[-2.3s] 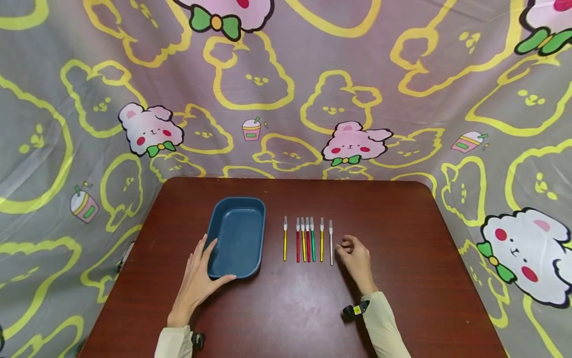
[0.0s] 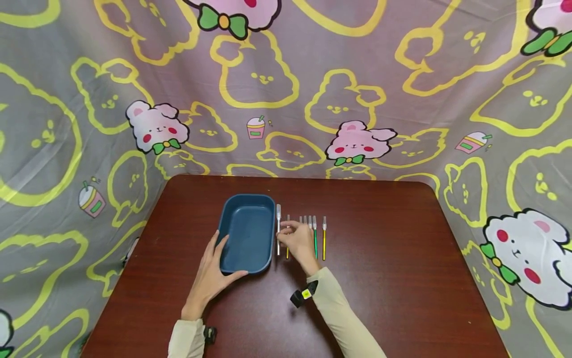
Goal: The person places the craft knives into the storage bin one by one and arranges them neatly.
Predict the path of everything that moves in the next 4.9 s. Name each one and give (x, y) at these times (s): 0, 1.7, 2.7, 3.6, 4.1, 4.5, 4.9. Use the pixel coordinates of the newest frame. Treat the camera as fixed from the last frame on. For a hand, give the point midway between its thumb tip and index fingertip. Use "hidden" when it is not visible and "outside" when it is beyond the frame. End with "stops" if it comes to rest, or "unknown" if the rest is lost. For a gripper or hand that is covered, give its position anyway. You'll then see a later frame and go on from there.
silver craft knife: (278, 230) (231, 248) stops
right hand: (279, 232) (231, 249) (237, 241) (279, 236) (303, 237) (318, 238) (327, 240)

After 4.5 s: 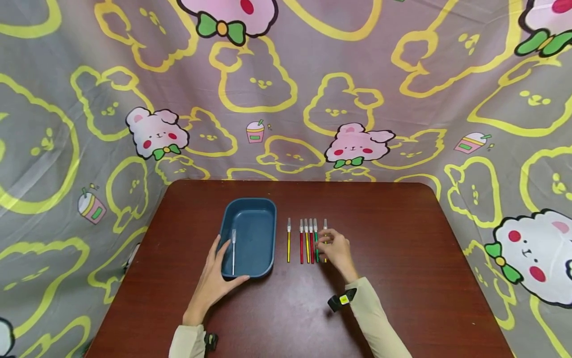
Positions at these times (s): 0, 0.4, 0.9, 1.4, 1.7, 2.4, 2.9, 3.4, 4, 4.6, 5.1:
gold craft knife: (325, 241) (325, 241) (326, 241) (325, 241) (326, 241) (324, 239) (312, 232) (285, 228) (258, 230) (244, 243) (241, 250)
right hand: (318, 240) (328, 242) (328, 243) (327, 244) (324, 245) (322, 244) (313, 237) (286, 232) (257, 235) (244, 248) (241, 254)

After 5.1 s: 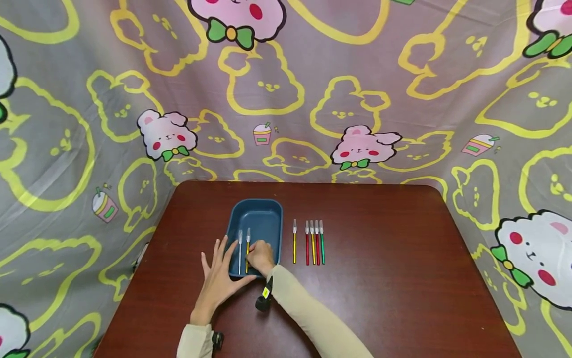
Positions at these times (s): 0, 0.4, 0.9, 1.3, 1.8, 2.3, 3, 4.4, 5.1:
right hand: (248, 255) (246, 254) (242, 257) (243, 258) (250, 250) (268, 244) (298, 244) (327, 248) (324, 248)

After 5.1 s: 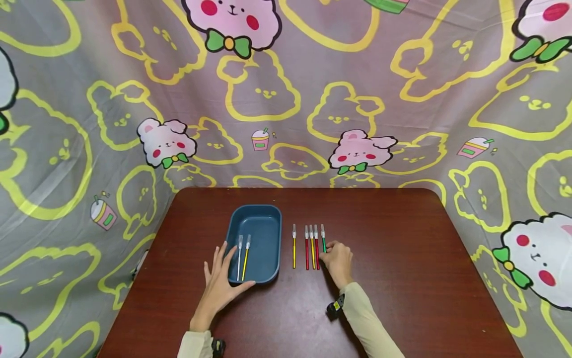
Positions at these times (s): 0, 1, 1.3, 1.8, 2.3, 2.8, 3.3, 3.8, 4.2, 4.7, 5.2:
green craft knife: (324, 246) (325, 240) (318, 236) (296, 234) (276, 234) (268, 234) (259, 240) (253, 249) (251, 255) (244, 256) (244, 257)
right hand: (323, 252) (324, 244) (318, 240) (297, 238) (277, 241) (268, 239) (257, 244) (254, 252) (252, 257) (247, 258) (246, 258)

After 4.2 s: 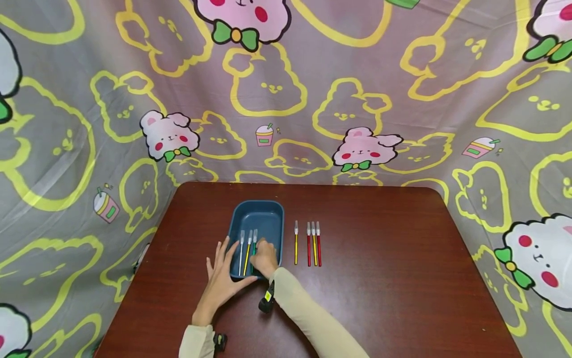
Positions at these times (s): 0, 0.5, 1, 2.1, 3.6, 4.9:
right hand: (254, 253) (249, 254) (248, 254) (261, 241) (304, 238) (320, 243)

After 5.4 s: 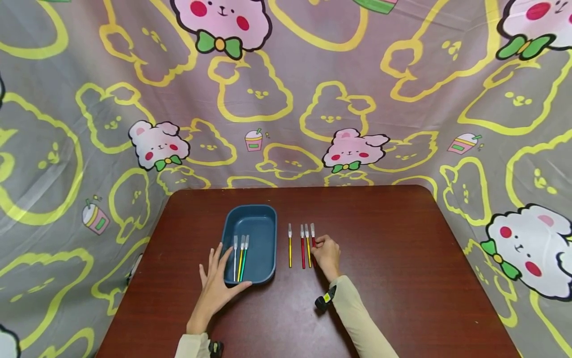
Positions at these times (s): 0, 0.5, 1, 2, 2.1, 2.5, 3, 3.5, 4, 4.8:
red craft knife: (314, 245) (316, 244) (317, 243) (310, 237) (307, 236) (291, 232) (270, 234) (257, 239) (253, 245) (250, 254)
right hand: (314, 246) (314, 248) (314, 249) (308, 239) (305, 238) (290, 236) (269, 236) (255, 242) (252, 247) (251, 253)

